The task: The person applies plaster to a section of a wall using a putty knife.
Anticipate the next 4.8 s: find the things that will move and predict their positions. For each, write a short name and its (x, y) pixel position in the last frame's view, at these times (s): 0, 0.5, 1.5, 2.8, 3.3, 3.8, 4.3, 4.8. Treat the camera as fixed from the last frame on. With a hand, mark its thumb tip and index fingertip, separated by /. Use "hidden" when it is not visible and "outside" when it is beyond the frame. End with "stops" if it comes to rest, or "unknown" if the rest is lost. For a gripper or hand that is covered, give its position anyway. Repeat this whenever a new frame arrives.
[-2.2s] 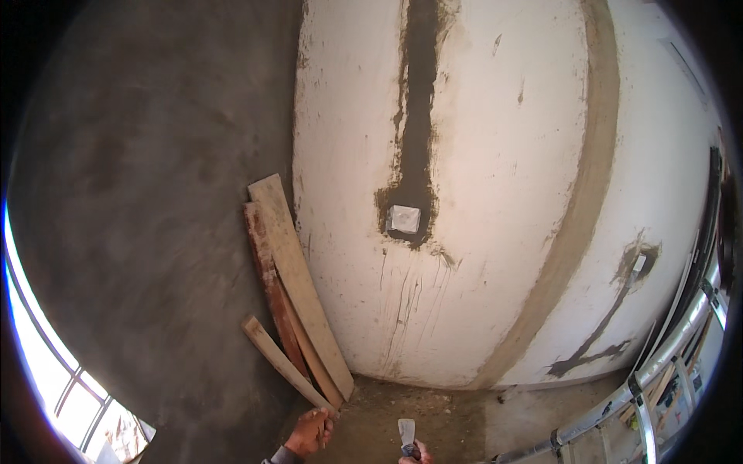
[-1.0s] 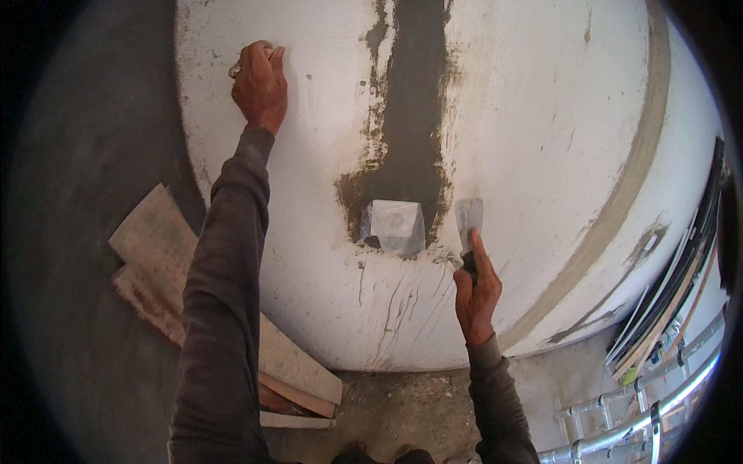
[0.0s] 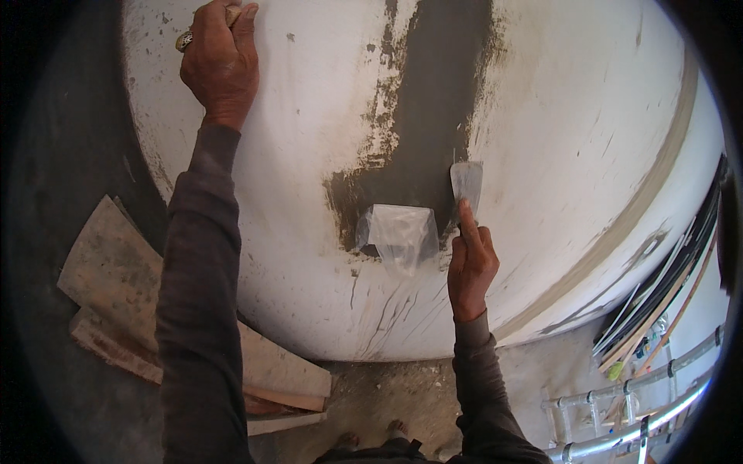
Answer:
metal putty knife with black handle: (467, 197) (474, 173) (478, 162) (506, 50) (504, 81) (503, 75) (508, 14) (512, 15)
small yellowish sponge: (231, 14) (234, 12) (241, 12) (244, 17) (249, 16) stops
left hand: (253, 8)/(236, 2) (254, 8)/(238, 2) (258, 8)/(242, 2) (261, 12)/(246, 6) (264, 10)/(249, 3) stops
right hand: (463, 236)/(467, 197) (469, 218)/(474, 179) (478, 201)/(479, 156) (507, 113)/(507, 59) (506, 123)/(506, 71) (501, 130)/(507, 68) (506, 74)/(507, 19) (510, 65)/(512, 11)

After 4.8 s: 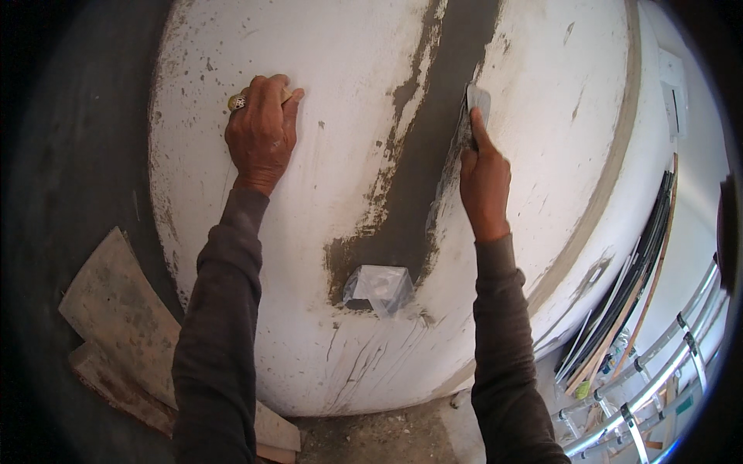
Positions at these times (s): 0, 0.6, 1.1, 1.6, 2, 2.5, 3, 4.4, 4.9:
metal putty knife with black handle: (477, 115) (492, 80) (491, 89) (493, 78) (500, 73) (505, 58) (498, 65) (506, 51) (502, 71)
right hand: (471, 154)/(477, 112) (485, 124)/(492, 83) (490, 124)/(492, 84) (493, 111)/(494, 72) (499, 101)/(499, 64) (507, 90)/(503, 54) (499, 94)/(499, 56) (512, 81)/(509, 43) (504, 99)/(498, 56)

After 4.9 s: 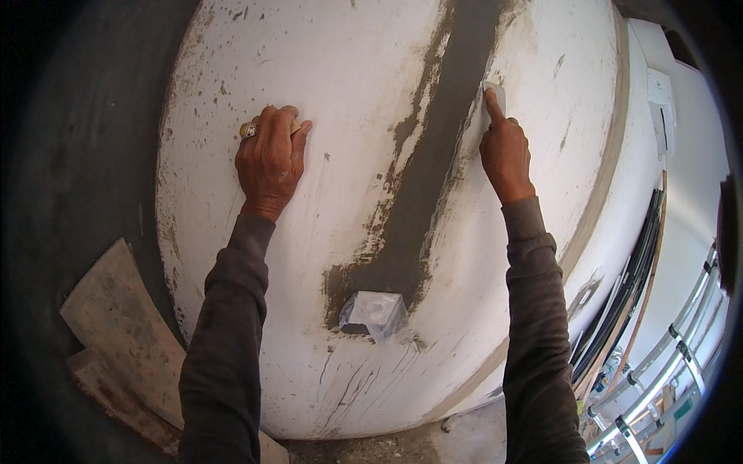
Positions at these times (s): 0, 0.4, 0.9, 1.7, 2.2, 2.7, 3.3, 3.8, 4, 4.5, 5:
metal putty knife with black handle: (495, 107) (491, 107) (497, 86) (496, 79) (498, 72) (506, 48) (500, 49) (507, 33) (504, 41) (509, 23) (509, 18)
right hand: (496, 133)/(491, 92) (485, 128)/(491, 88) (493, 109)/(493, 73) (498, 96)/(496, 63) (496, 87)/(496, 53) (501, 64)/(502, 35) (505, 61)/(502, 31) (513, 44)/(506, 14) (512, 47)/(506, 18) (511, 30)/(505, 5) (509, 31)/(509, 7)

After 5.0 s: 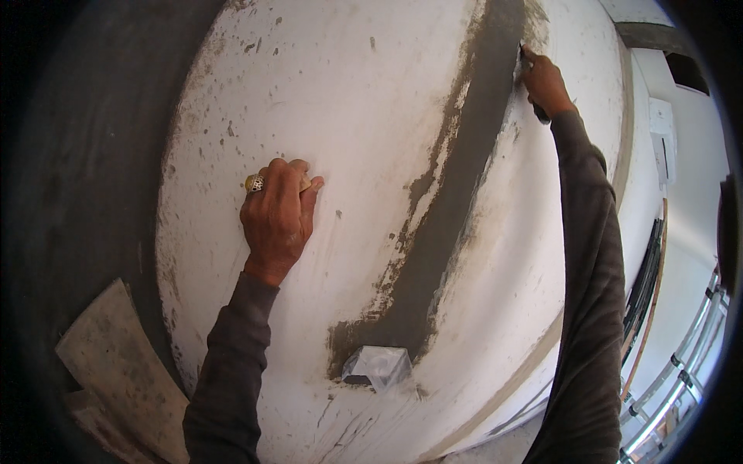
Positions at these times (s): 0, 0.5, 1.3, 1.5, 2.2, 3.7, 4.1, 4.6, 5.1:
metal putty knife with black handle: (524, 64) (524, 71) (526, 64) (526, 51) (529, 52) (523, 112) (515, 135) (514, 149) (504, 147)
right hand: (523, 78)/(523, 52) (525, 79)/(523, 55) (529, 69)/(524, 43) (528, 58)/(525, 37) (533, 56)/(527, 35) (529, 131)/(519, 94) (521, 162)/(512, 120) (514, 176)/(510, 132) (494, 176)/(505, 135)

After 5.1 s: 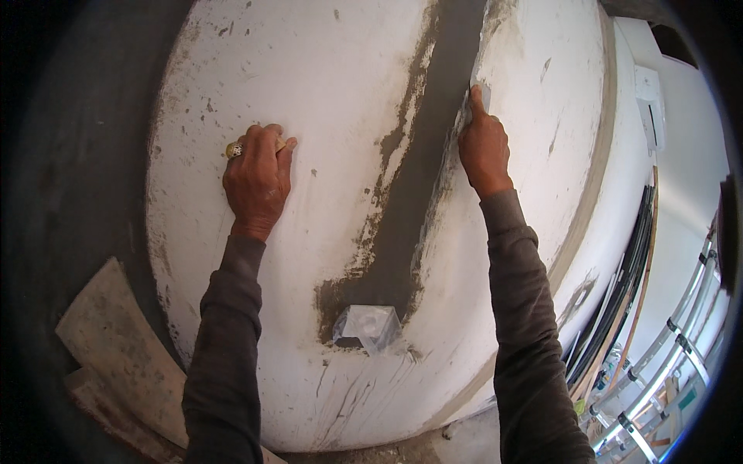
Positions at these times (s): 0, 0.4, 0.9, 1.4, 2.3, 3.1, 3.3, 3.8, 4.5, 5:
metal putty knife with black handle: (479, 102) (481, 89) (484, 85) (491, 62) (486, 64) (488, 60) (489, 57) (489, 55) (491, 50) (492, 47)
right hand: (471, 130)/(480, 90) (479, 111)/(483, 77) (481, 102)/(482, 68) (492, 78)/(489, 46) (484, 78)/(486, 51) (492, 72)/(489, 41) (493, 70)/(489, 38) (490, 65)/(488, 45) (493, 55)/(491, 38) (489, 49)/(494, 41)

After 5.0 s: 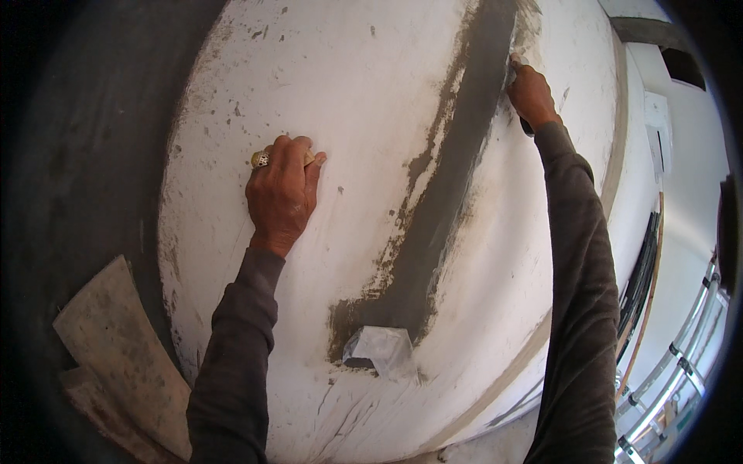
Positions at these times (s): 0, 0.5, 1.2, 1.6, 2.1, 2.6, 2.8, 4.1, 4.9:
metal putty knife with black handle: (513, 73) (520, 59) (515, 57) (521, 52) (518, 55) (522, 52) (525, 42) (524, 49) (522, 54)
right hand: (510, 75)/(515, 67) (515, 66)/(518, 62) (516, 59)/(517, 56) (522, 58)/(524, 56) (520, 59)/(521, 54) (524, 56)/(528, 57) (522, 44)/(526, 43) (525, 53)/(523, 43) (524, 59)/(529, 58)

